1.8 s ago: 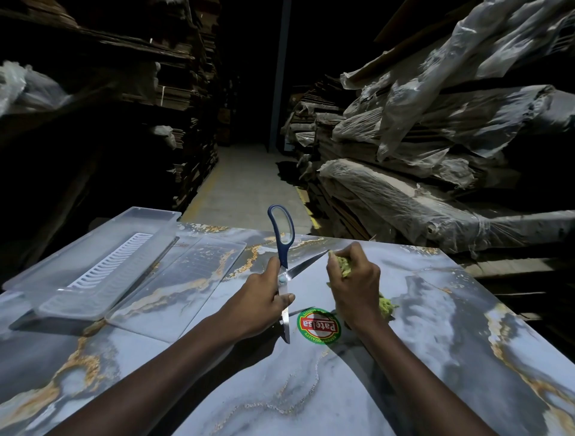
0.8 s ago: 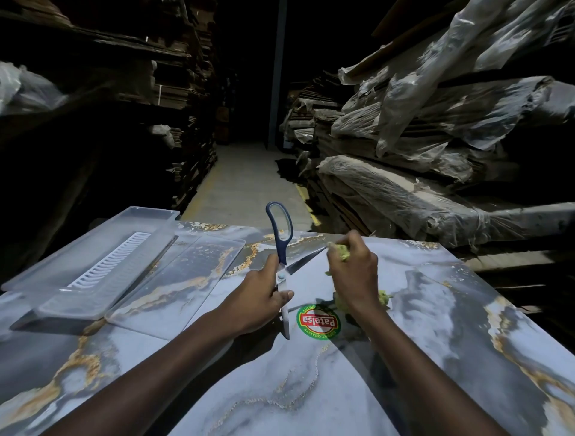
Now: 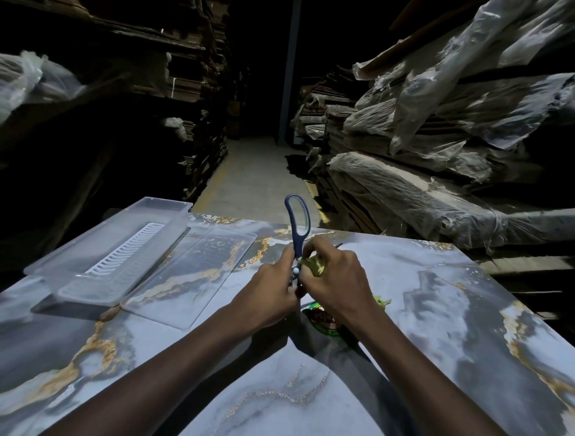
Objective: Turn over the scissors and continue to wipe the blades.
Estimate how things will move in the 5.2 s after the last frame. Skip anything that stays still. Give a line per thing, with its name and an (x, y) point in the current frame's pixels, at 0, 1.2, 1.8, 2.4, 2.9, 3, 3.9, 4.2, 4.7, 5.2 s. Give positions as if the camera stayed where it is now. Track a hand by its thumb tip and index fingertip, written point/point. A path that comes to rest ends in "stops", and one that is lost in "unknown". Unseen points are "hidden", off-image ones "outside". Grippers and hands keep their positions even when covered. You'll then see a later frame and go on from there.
blue-handled scissors: (296, 266) (300, 265) (303, 265) (300, 264) (298, 265) (298, 265) (300, 267) (298, 266) (304, 265) (310, 267)
green cloth: (314, 264) (326, 263) (331, 260) (328, 264) (333, 262) (331, 262) (371, 293) (369, 288) (327, 259) (377, 303)
right hand: (303, 267)/(305, 256) (307, 265)/(308, 258) (321, 244)/(316, 253) (313, 255)/(311, 257) (317, 256)/(316, 254) (319, 255)/(320, 254) (356, 235)/(350, 238) (349, 234)/(349, 234) (317, 250)/(309, 248) (351, 242)/(346, 245)

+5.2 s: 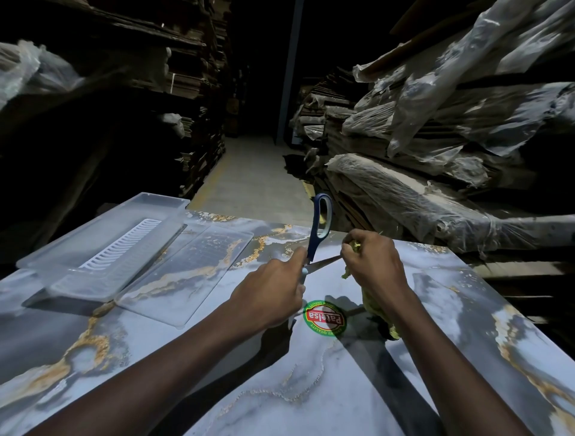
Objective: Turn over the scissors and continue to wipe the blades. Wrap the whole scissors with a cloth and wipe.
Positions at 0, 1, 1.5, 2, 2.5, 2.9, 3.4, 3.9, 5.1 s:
blue-handled scissors: (306, 266) (292, 261) (298, 265) (293, 273) (291, 279) (293, 279) (290, 265) (273, 250) (274, 266)
green cloth: (372, 304) (312, 271) (396, 293) (402, 304) (401, 307) (401, 307) (401, 307) (400, 307) (340, 274)
left hand: (304, 281)/(307, 254) (295, 278)/(296, 247) (299, 276)/(301, 254) (301, 285)/(302, 256) (299, 292)/(295, 285) (290, 281)/(292, 287) (285, 274)/(286, 262) (271, 257)/(275, 270) (276, 264)/(272, 275)
right hand: (347, 243)/(343, 245) (308, 260)/(301, 252) (340, 260)/(324, 250) (338, 265)/(332, 262) (331, 272)/(328, 267) (329, 273)/(327, 270) (329, 273)/(325, 268) (329, 273)/(324, 258) (329, 250)/(338, 234)

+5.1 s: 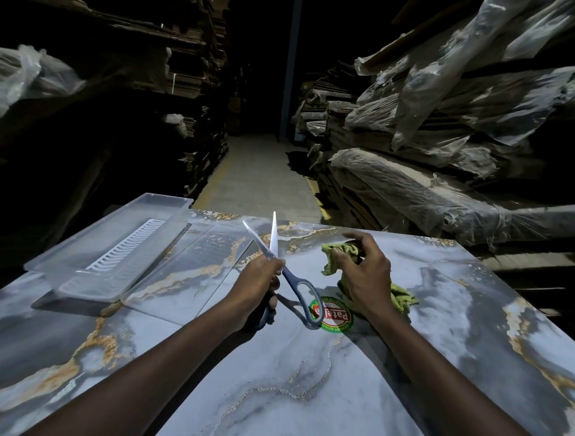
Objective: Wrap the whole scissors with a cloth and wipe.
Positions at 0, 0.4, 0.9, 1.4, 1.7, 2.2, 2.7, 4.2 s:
blue-handled scissors: (279, 263) (270, 263) (279, 263) (303, 284) (310, 292) (315, 307) (300, 286) hidden
green cloth: (346, 270) (324, 279) (332, 274) (292, 246) (297, 254) (351, 244) (335, 272) (331, 246)
left hand: (280, 261)/(276, 272) (281, 258)/(273, 270) (292, 262)/(287, 267) (322, 289)/(313, 293) (327, 298)/(306, 303) (334, 317)/(308, 323) (309, 293)/(296, 299) (322, 321)/(318, 293)
right hand: (334, 246)/(343, 229) (350, 275)/(343, 265) (338, 258)/(348, 268) (306, 268)/(305, 243) (314, 266)/(314, 254) (357, 254)/(361, 238) (342, 257)/(338, 257) (364, 237)/(347, 251)

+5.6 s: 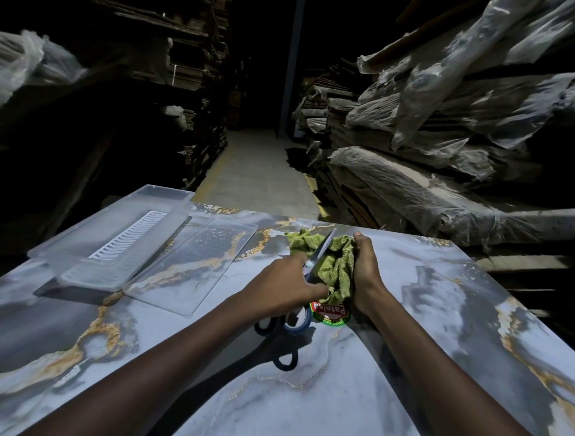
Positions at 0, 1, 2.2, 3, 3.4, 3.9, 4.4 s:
blue-handled scissors: (309, 274) (328, 284) (305, 255) (305, 232) (297, 254) (306, 265) (300, 269)
green cloth: (331, 263) (347, 240) (335, 301) (298, 271) (329, 280) (333, 276) (338, 274)
left hand: (325, 282)/(308, 272) (318, 298)/(307, 291) (306, 265)/(293, 250) (285, 259)/(281, 242) (284, 282)/(276, 271) (284, 290)/(281, 285) (297, 275)/(284, 277)
right hand: (356, 234)/(323, 241) (391, 226)/(362, 231) (338, 260)/(320, 252) (289, 273)/(296, 242) (325, 249)/(325, 254) (346, 233)/(352, 241) (360, 237)/(366, 254)

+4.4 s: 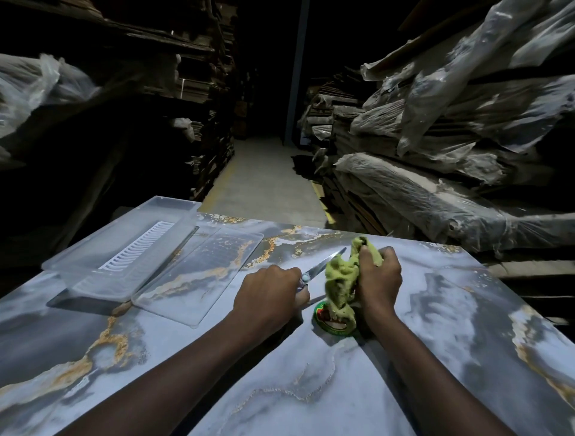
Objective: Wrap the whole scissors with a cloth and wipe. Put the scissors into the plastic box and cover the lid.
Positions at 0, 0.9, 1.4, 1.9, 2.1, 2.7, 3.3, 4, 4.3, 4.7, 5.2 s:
blue-handled scissors: (305, 278) (299, 271) (298, 271) (300, 278) (300, 272) (292, 256) (223, 234) (130, 237) (138, 250) stops
green cloth: (344, 282) (341, 297) (339, 297) (338, 297) (338, 298) (322, 302) (340, 284) stops
left hand: (302, 283)/(290, 286) (297, 274)/(284, 284) (299, 256)/(311, 281) (300, 263)/(308, 288) (302, 260)/(307, 284) (291, 265)/(289, 274) (227, 216)/(224, 237) (121, 233)/(121, 221) (135, 233)/(128, 217) (201, 215)/(201, 211) (239, 259)/(233, 250)
right hand: (365, 245)/(372, 262) (354, 256)/(364, 266) (353, 256)/(362, 265) (352, 257)/(361, 266) (351, 257)/(361, 267) (331, 268)/(329, 265) (229, 252)/(243, 252) (140, 243)/(154, 240) (138, 220)/(160, 207) (213, 216)/(214, 217) (256, 241)/(260, 240)

